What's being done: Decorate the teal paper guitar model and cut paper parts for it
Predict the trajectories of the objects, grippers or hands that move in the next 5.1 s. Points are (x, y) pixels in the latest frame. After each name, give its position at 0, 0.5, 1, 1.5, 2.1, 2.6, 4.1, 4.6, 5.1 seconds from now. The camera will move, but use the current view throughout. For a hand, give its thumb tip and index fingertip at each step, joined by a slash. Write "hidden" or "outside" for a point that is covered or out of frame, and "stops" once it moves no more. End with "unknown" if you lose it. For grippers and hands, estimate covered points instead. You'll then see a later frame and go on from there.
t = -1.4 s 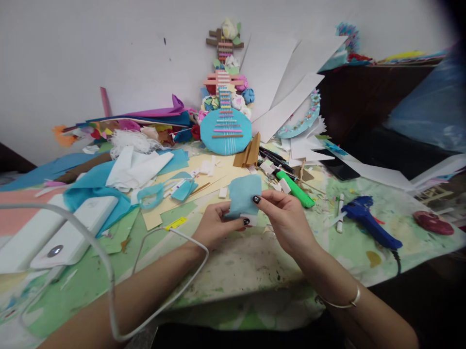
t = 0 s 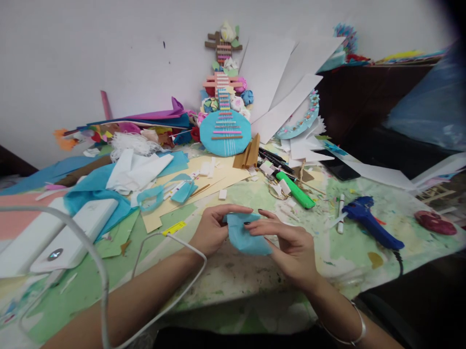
small teal tissue-wrapped paper piece: (246, 233) (242, 238) (239, 217) (241, 212) (248, 213) (245, 212) (245, 220) (241, 227) (243, 225)
left hand: (248, 227)/(251, 213) (247, 225)/(248, 213) (246, 215)/(245, 211) (249, 212)/(250, 218) (253, 227)/(252, 220) (251, 227)/(250, 221) (252, 229)/(248, 224) (252, 234)/(246, 224) (251, 235)/(249, 224)
right hand: (258, 238)/(250, 236) (274, 237)/(260, 225) (258, 223)/(250, 212) (258, 223)/(254, 207) (259, 225)/(258, 206) (258, 226)/(257, 211) (256, 227)/(255, 209) (255, 235)/(251, 211) (257, 242)/(253, 216)

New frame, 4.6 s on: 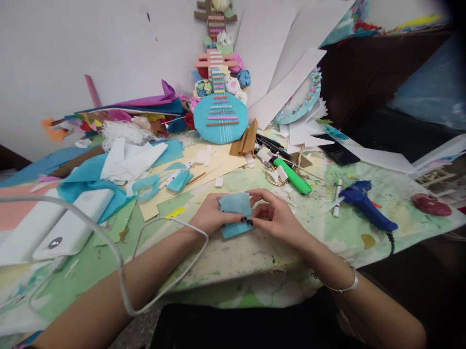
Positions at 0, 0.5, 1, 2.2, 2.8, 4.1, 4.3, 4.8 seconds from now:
small teal tissue-wrapped paper piece: (236, 213) (238, 211) (239, 210) (241, 202) (240, 200) (239, 200) stops
blue hot glue gun: (365, 203) (365, 203) (365, 203) (362, 199) (366, 220) (292, 240) (297, 240) (317, 221)
left hand: (247, 219)/(241, 210) (246, 220)/(244, 210) (248, 225)/(243, 200) (246, 220)/(244, 198) (244, 218)/(238, 192) stops
right hand: (249, 220)/(246, 197) (252, 226)/(248, 202) (253, 226)/(248, 202) (363, 205)/(375, 197) (366, 235)/(349, 228) (292, 256)/(281, 254) (296, 255)/(286, 253) (321, 233)/(320, 214)

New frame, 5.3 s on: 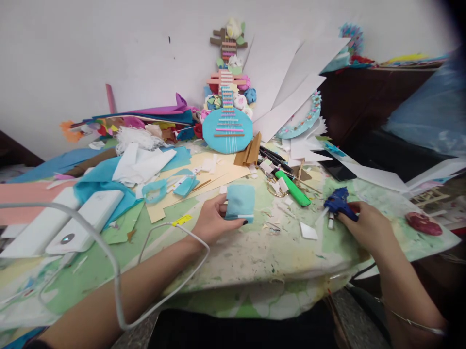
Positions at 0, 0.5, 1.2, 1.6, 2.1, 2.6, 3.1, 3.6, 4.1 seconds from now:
small teal tissue-wrapped paper piece: (240, 204) (240, 202) (239, 223) (241, 223) (244, 224) (248, 222) (249, 228) (252, 230) (253, 227)
left hand: (247, 223)/(243, 202) (247, 220)/(244, 204) (246, 220)/(242, 208) (243, 222)/(245, 216) (239, 223)/(246, 203) (239, 219)/(246, 210) (242, 222)/(249, 208) (243, 223)/(252, 221) (241, 226)/(256, 221)
right hand: (340, 214)/(347, 208) (246, 199)/(245, 183) (252, 224)/(249, 210) (253, 230)/(250, 217) (253, 225)/(248, 206) (257, 218)/(254, 209) (260, 217)/(257, 209) stops

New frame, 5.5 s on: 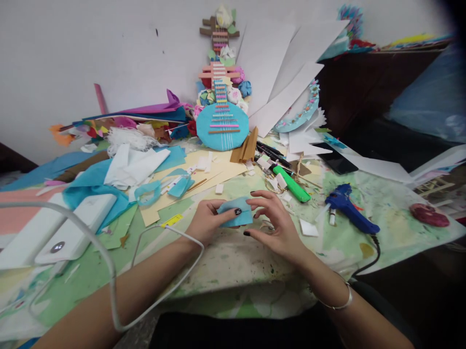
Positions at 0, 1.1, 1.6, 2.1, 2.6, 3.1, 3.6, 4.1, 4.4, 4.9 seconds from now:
small teal tissue-wrapped paper piece: (236, 212) (235, 212) (232, 209) (234, 211) (238, 214) (244, 212) (248, 206) (249, 202) stops
left hand: (242, 211)/(241, 210) (241, 209)/(240, 209) (243, 215)/(239, 205) (245, 218)/(237, 212) (248, 222)/(240, 215) (243, 223)/(237, 206) (242, 217)/(236, 219) (233, 206)/(232, 207) (228, 205)/(227, 200) (239, 208)/(235, 214)
right hand: (248, 230)/(248, 204) (248, 227)/(246, 215) (259, 216)/(252, 208) (270, 202)/(271, 215) (249, 221)/(248, 219) (253, 217)/(256, 215) (256, 213)/(260, 212) (259, 211)/(262, 209) stops

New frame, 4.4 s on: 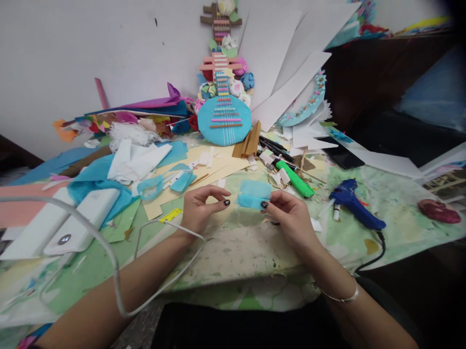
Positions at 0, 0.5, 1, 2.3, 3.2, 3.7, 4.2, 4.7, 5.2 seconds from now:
small teal tissue-wrapped paper piece: (254, 196) (254, 196) (251, 201) (248, 203) (249, 204) (248, 209) (245, 213) (246, 216) (243, 211)
left hand: (231, 200)/(229, 195) (242, 203)/(238, 209) (239, 205)/(234, 206) (244, 207)/(241, 208) (244, 208)/(232, 207) (246, 211)/(243, 195) (249, 213)/(251, 207) (248, 220)/(252, 213) (243, 214)/(248, 207)
right hand: (264, 203)/(266, 203) (263, 204)/(265, 203) (261, 206)/(263, 206) (257, 211)/(259, 206) (259, 212)/(259, 207) (258, 211)/(257, 207) (256, 212)/(255, 207) (257, 213)/(255, 210) (260, 204)/(259, 207)

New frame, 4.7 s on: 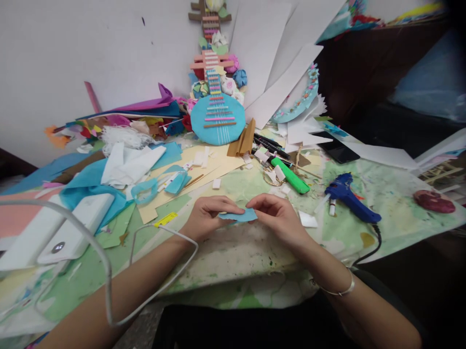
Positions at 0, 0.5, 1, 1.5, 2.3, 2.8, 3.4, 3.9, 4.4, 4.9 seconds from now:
small teal tissue-wrapped paper piece: (240, 215) (236, 211) (237, 215) (239, 212) (237, 211) (238, 212) (239, 213) (236, 213) (230, 198) (231, 200)
left hand: (242, 220)/(245, 213) (237, 214)/(241, 207) (240, 217)/(246, 210) (228, 210)/(243, 205) (241, 217)/(237, 209) (242, 220)/(237, 207) (245, 226)/(251, 204) (241, 217)/(252, 209) (228, 200)/(229, 202) (230, 201)/(230, 206)
right hand: (250, 212)/(249, 209) (254, 203)/(253, 205) (250, 208)/(250, 211) (253, 206)/(256, 211) (249, 214)/(250, 215) (245, 218)/(246, 200) (249, 214)/(250, 204) (246, 214)/(246, 205) (287, 204)/(289, 190) (367, 216)/(376, 204)

